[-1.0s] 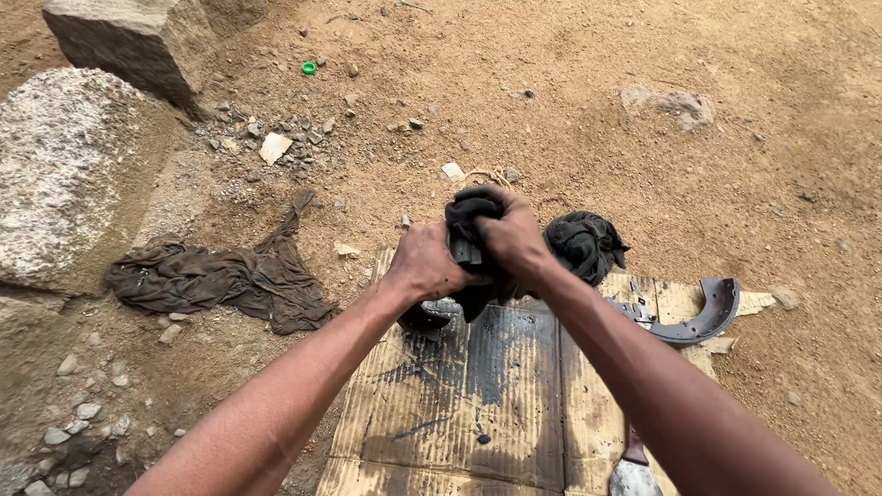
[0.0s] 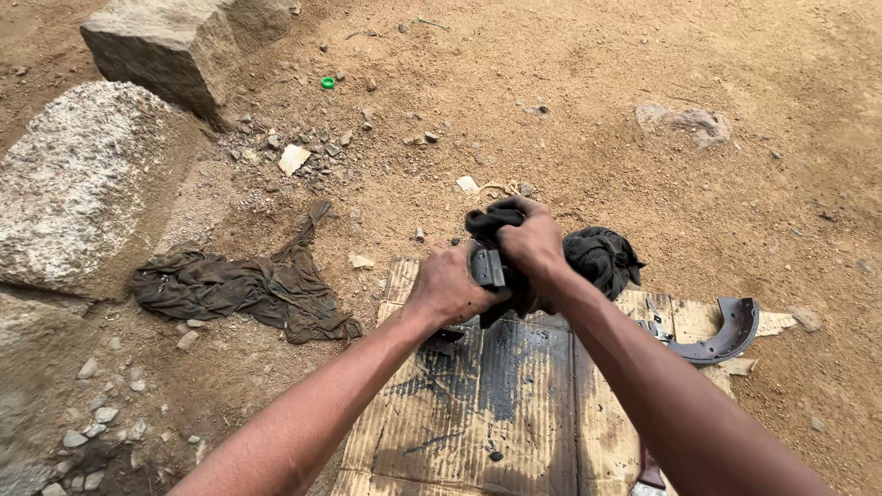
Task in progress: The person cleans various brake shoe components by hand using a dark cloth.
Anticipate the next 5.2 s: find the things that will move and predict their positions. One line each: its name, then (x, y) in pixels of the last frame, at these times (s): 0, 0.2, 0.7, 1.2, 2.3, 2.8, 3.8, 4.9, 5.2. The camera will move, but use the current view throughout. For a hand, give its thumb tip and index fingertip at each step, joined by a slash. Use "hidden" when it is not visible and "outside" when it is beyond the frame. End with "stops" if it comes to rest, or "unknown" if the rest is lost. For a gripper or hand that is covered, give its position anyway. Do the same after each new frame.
curved metal brake shoe: (466, 296) (455, 292) (442, 288) (446, 280) (440, 270) (445, 272) (449, 297) (451, 281) (396, 295)
black wiping cloth: (502, 245) (537, 258) (524, 263) (489, 239) (487, 236) (464, 309) (484, 230) (507, 208) (512, 267)
left hand: (511, 293)/(481, 265) (506, 280)/(474, 256) (474, 292)/(457, 214) (456, 277)/(457, 226) (457, 269)/(450, 221) (451, 275)/(451, 215) (474, 276)/(467, 272) (500, 271)/(467, 243) (423, 235)/(395, 252)
right hand: (506, 238)/(494, 210) (548, 219)/(538, 207) (551, 245)/(541, 233) (492, 271)/(510, 212) (484, 231)/(486, 225) (468, 304)/(479, 274) (498, 245)/(492, 212) (513, 214)/(514, 190) (533, 272)/(522, 243)

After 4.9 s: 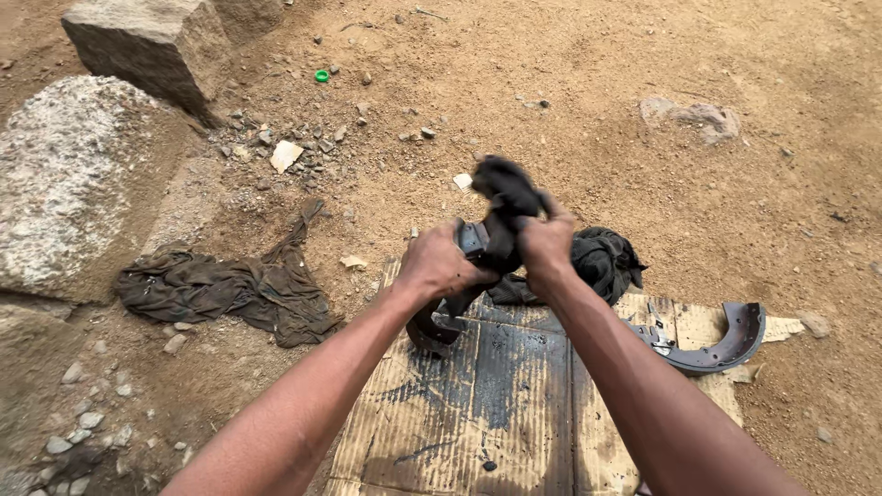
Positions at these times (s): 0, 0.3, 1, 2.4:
curved metal brake shoe: (446, 287) (390, 300) (384, 301) (393, 298)
black wiping cloth: (506, 209) (511, 270) (427, 356) (446, 359)
left hand: (497, 276)/(464, 246) (417, 239)/(389, 255) (417, 247)/(392, 264) (429, 237)/(393, 263)
right hand: (511, 216)/(513, 190) (532, 276)/(522, 245) (441, 363)/(436, 327) (467, 360)/(453, 332)

